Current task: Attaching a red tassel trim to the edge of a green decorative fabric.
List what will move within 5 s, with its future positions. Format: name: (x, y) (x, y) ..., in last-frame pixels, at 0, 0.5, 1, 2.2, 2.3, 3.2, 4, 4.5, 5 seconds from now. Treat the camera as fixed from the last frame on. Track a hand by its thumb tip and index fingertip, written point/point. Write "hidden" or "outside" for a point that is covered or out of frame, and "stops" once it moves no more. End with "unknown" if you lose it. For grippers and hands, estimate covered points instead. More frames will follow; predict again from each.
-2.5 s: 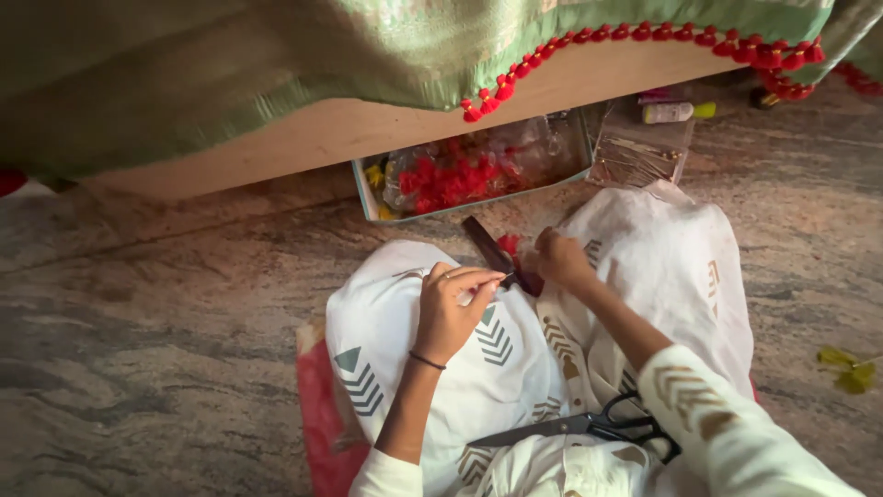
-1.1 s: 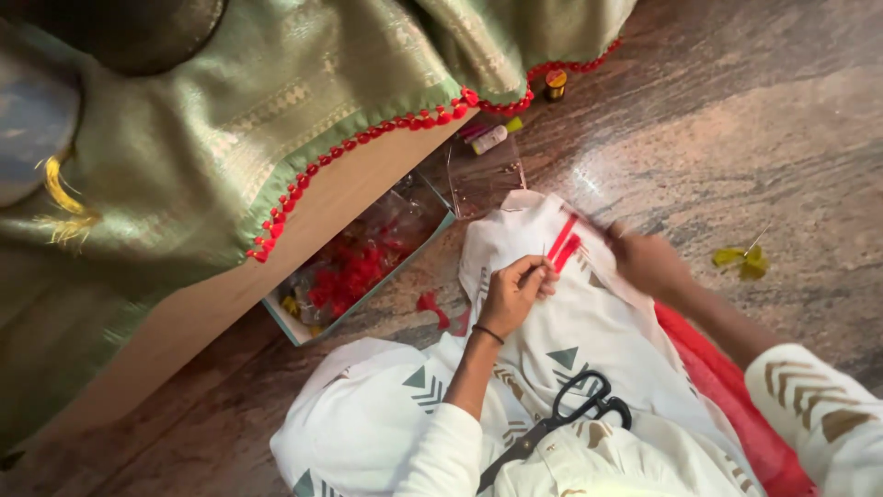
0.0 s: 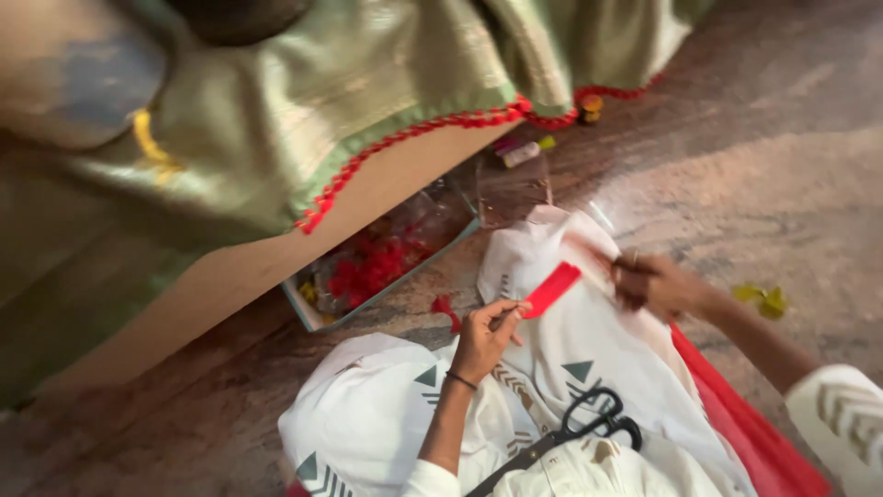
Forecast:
dark brown comb: (596, 257) (378, 478) stops
red thread bundle with needle: (550, 290) (420, 307) (358, 290) (335, 277) (337, 269) (325, 262) (307, 228) (291, 197) (286, 192)
green fabric with red tassel trim: (276, 124) (276, 124) (284, 143) (299, 146) (295, 146) (295, 142) (303, 148) (301, 148) (296, 161)
left hand: (516, 308)/(525, 303) (407, 288)/(412, 280) (277, 241)/(287, 230) (303, 237)/(313, 233) (303, 237)/(309, 236) (305, 234)/(302, 207) (308, 251)/(325, 224) (305, 245)/(326, 224) (313, 236)/(326, 226)
right hand: (619, 283)/(618, 289) (413, 275)/(409, 266) (347, 264)/(341, 258) (313, 231)/(307, 218) (309, 230)/(304, 227) (269, 195)/(265, 194) (257, 122)/(256, 124) (248, 92)/(246, 88) (250, 91)/(250, 85)

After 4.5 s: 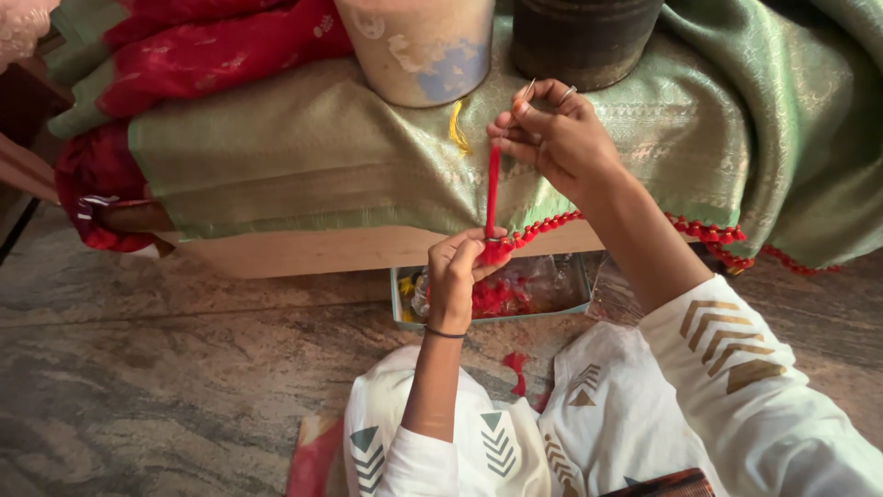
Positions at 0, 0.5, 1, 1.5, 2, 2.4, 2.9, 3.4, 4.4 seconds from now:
red thread bundle with needle: (493, 200) (489, 194) (492, 196) (510, 213) (487, 279) (478, 281) (482, 274) (495, 277) (495, 276)
left hand: (475, 243)/(498, 235) (488, 240)/(500, 237) (485, 243)/(492, 234) (478, 247)/(464, 221) (476, 247)/(460, 249) (473, 250)/(458, 252) (479, 255)/(459, 261) (481, 275)/(476, 259) (498, 242)/(502, 252)
right hand: (519, 105)/(521, 102) (516, 104)/(518, 100) (527, 105)/(532, 99) (570, 138)/(570, 125) (504, 334)/(502, 327) (491, 371)/(463, 363) (505, 325)/(490, 308) (495, 250)/(485, 260) (654, 196)/(650, 197)

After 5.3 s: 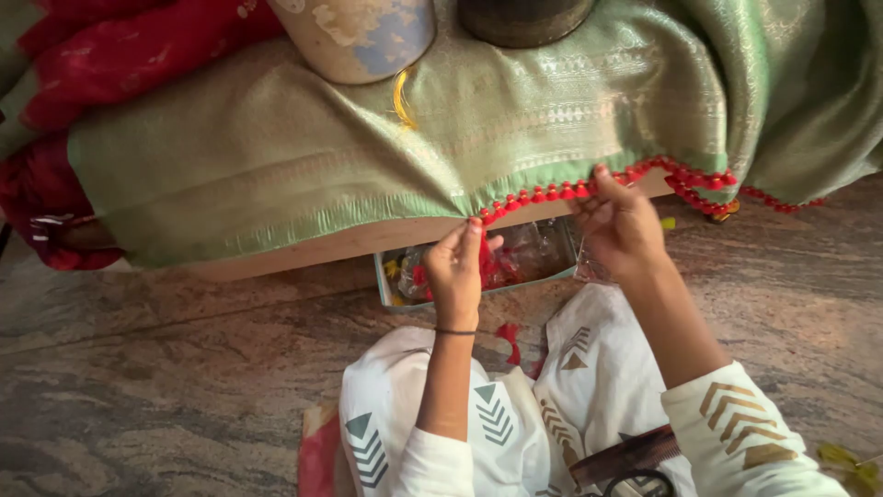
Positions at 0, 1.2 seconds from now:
right hand: (601, 172)/(595, 178) (488, 235)/(477, 229)

